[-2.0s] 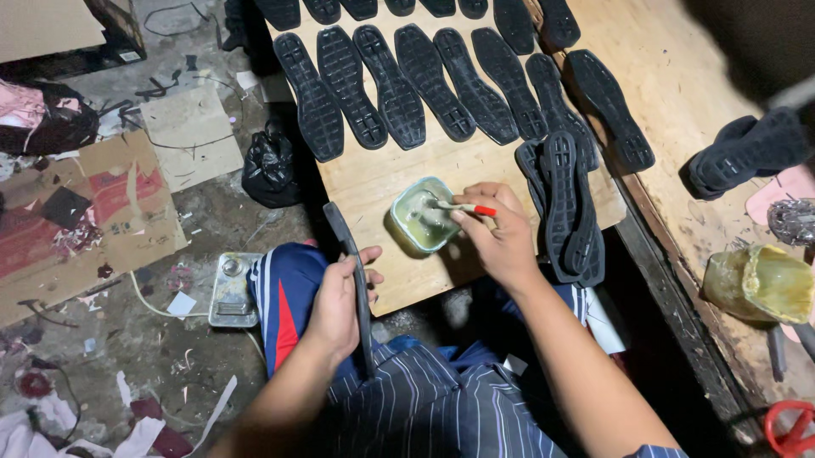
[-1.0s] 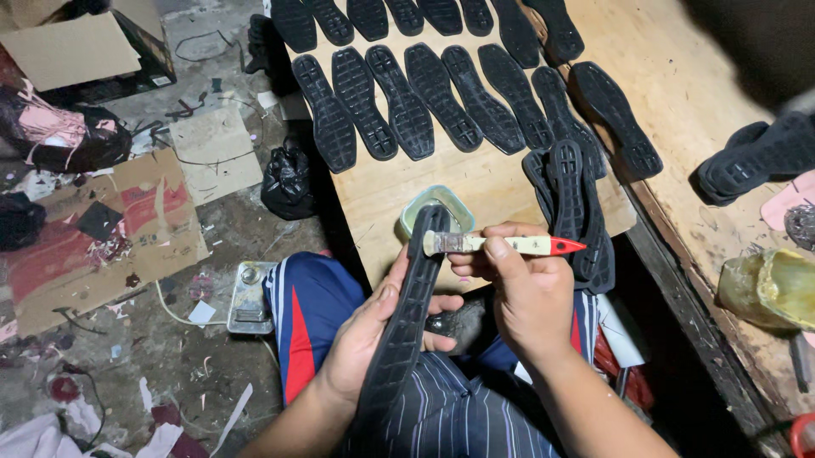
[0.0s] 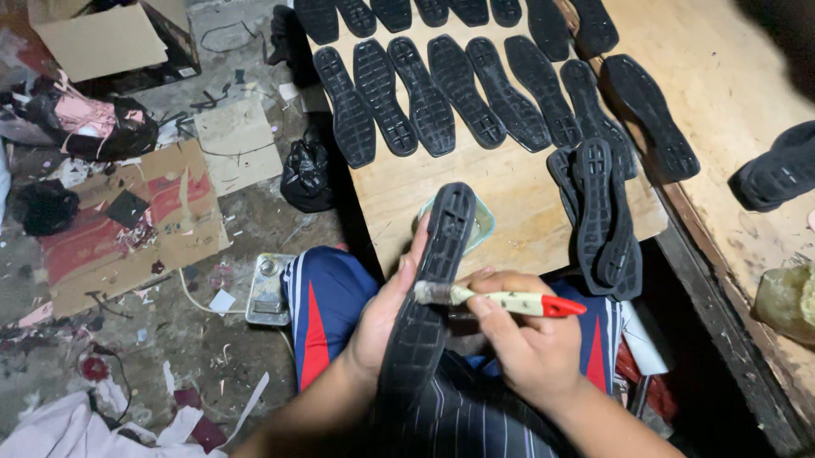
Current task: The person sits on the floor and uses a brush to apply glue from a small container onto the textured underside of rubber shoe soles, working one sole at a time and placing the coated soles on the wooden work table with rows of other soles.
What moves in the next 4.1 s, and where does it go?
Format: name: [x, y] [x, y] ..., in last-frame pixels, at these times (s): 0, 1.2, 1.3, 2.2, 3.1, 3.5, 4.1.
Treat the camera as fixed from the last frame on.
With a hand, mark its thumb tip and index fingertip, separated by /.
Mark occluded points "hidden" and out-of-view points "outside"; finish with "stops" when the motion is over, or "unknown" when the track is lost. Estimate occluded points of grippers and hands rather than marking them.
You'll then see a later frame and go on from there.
glue brush with red-tipped handle: [499, 300] [548, 273] [566, 288] [532, 286] [467, 219] [503, 210] [570, 258]
black rubber shoe sole: [427, 299] [412, 318] [409, 322] [405, 298] [372, 306] [370, 296] [395, 291]
left hand: [404, 257]/[434, 213] [389, 274]/[452, 261] [388, 277]/[454, 269] [361, 261]/[437, 260] [323, 275]/[397, 267] [324, 279]/[398, 261] [325, 264]/[427, 256]
right hand: [483, 311]/[481, 293] [529, 283]/[533, 270] [538, 289]/[542, 276] [517, 290]/[517, 273] [459, 233]/[462, 218] [492, 219]/[496, 204] [559, 262]/[557, 251]

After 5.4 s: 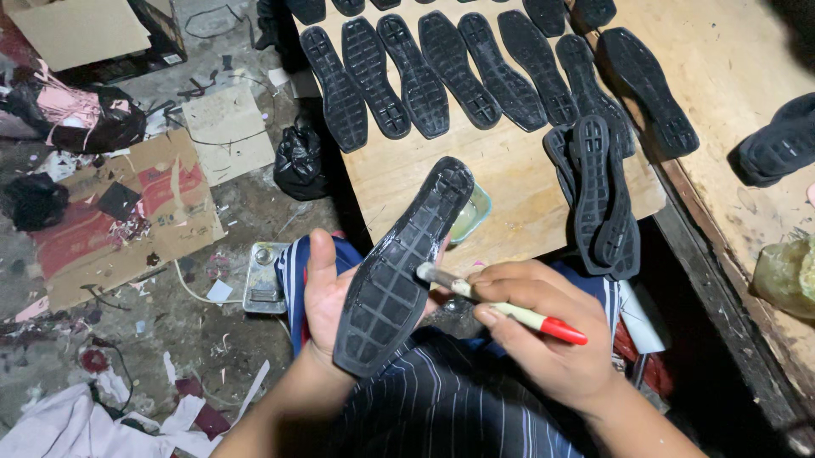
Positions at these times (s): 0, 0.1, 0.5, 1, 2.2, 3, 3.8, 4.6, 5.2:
glue brush with red-tipped handle: [502, 305] [501, 333] [486, 365] [511, 348] [481, 202] [483, 293] [492, 348] [536, 310] [463, 350]
black rubber shoe sole: [404, 267] [407, 262] [413, 250] [424, 220] [352, 237] [425, 232] [417, 228] [394, 224] [395, 224]
left hand: [314, 227]/[440, 235] [313, 230]/[431, 229] [320, 216]/[430, 203] [322, 197]/[437, 172] [266, 224]/[363, 190] [346, 209]/[422, 166] [333, 201]/[415, 163] [303, 206]/[389, 164] [302, 209]/[389, 163]
right hand: [488, 324]/[487, 303] [483, 337]/[484, 319] [467, 369]/[468, 348] [484, 348]/[487, 327] [476, 208]/[479, 195] [478, 300]/[480, 283] [473, 362]/[470, 351] [517, 309]/[526, 293] [444, 356]/[450, 341]

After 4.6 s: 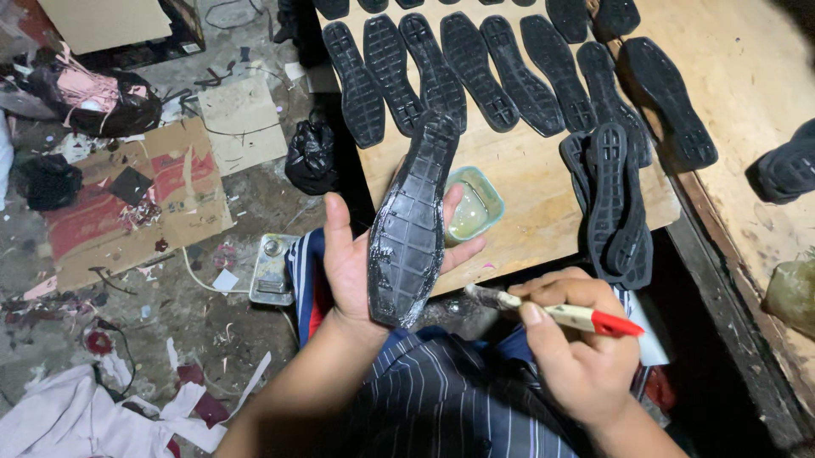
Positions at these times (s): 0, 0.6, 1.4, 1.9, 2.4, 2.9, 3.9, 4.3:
glue brush with red-tipped handle: [553, 312] [478, 347] [462, 345] [530, 268] [469, 209] [525, 235] [515, 238] [563, 233]
black rubber shoe sole: [414, 219] [415, 219] [426, 236] [392, 236] [344, 281] [375, 294] [397, 327] [387, 317]
left hand: [325, 196]/[412, 159] [324, 199]/[411, 158] [345, 221]/[429, 181] [289, 239]/[392, 174] [248, 218]/[376, 197] [322, 231]/[403, 207] [360, 255]/[439, 232] [343, 249]/[429, 229]
right hand: [533, 310]/[543, 294] [458, 353]/[466, 337] [437, 344]/[447, 328] [512, 276]/[513, 261] [466, 222]/[469, 208] [510, 249]/[513, 228] [495, 239]/[495, 228] [539, 234]/[538, 225]

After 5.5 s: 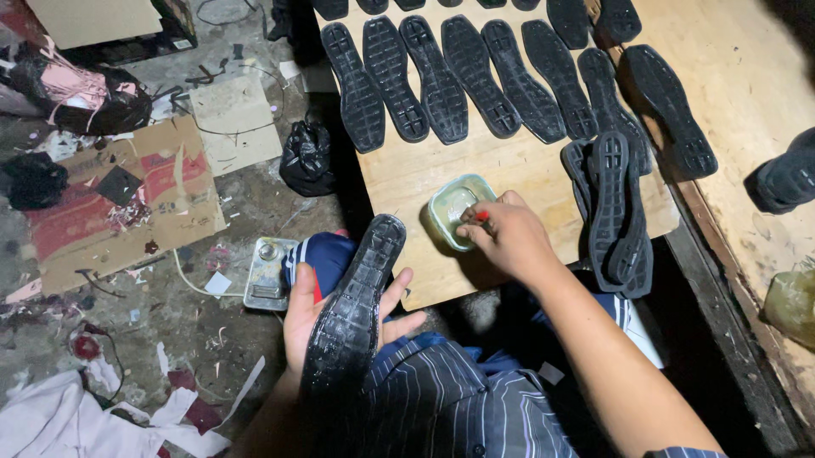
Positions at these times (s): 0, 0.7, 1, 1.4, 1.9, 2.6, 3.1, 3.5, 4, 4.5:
glue brush with red-tipped handle: [476, 216] [539, 275] [536, 277] [523, 296] [509, 312] [525, 332] [565, 242] [528, 255] [516, 301] [486, 365]
black rubber shoe sole: [353, 316] [380, 333] [393, 339] [382, 330] [395, 311] [419, 298] [431, 319] [428, 285] [426, 270] [410, 228]
left hand: [297, 268]/[385, 253] [332, 272]/[424, 255] [347, 279]/[434, 263] [324, 273]/[421, 252] [334, 255]/[444, 267] [351, 239]/[446, 217] [366, 256]/[468, 238] [354, 233]/[454, 231] [345, 221]/[446, 212] [321, 194]/[416, 166]
right hand: [462, 232]/[469, 221] [527, 287]/[529, 271] [521, 285]/[525, 271] [514, 305]/[514, 293] [490, 322]/[492, 307] [501, 334]/[507, 316] [546, 246]/[549, 231] [512, 267]/[515, 246] [498, 311]/[502, 292] [466, 380]/[469, 356]

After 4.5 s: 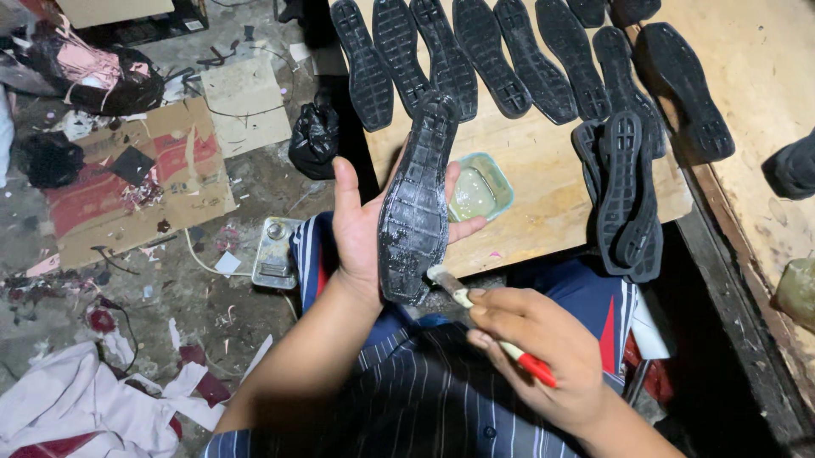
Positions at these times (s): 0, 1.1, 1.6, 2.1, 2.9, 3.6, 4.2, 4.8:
glue brush with red-tipped handle: [490, 326] [569, 221] [595, 187] [518, 209] [509, 200] stops
black rubber shoe sole: [418, 198] [451, 260] [414, 288] [402, 297] [436, 230] [498, 233] outside outside
left hand: [330, 162]/[425, 136] [378, 203]/[483, 194] [332, 230]/[452, 226] [321, 244]/[438, 240] [409, 229]/[433, 157] [382, 212]/[375, 164] [338, 88]/[306, 47] outside
right hand: [470, 345]/[474, 320] [564, 231]/[567, 212] [618, 170]/[608, 171] [550, 201]/[531, 210] [519, 296]/[451, 278] [578, 291]/[564, 234] outside outside

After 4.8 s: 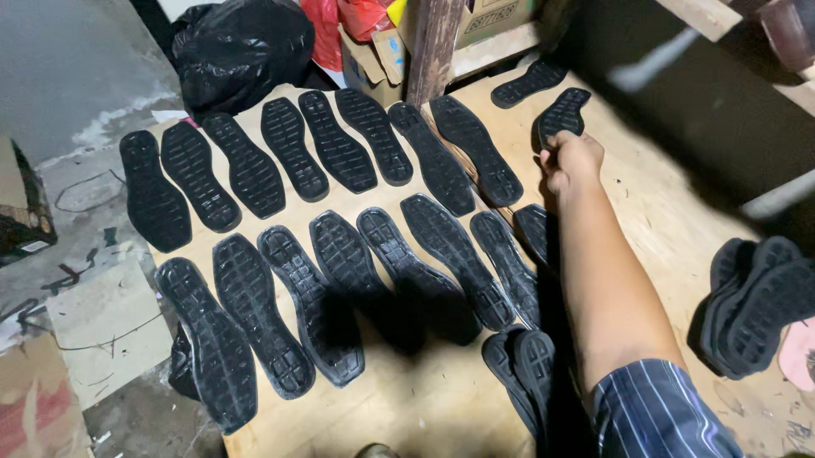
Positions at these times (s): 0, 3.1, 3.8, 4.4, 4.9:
black rubber shoe sole: [560, 118] [597, 282] stops
right hand: [551, 127]/[558, 121] outside outside outside outside

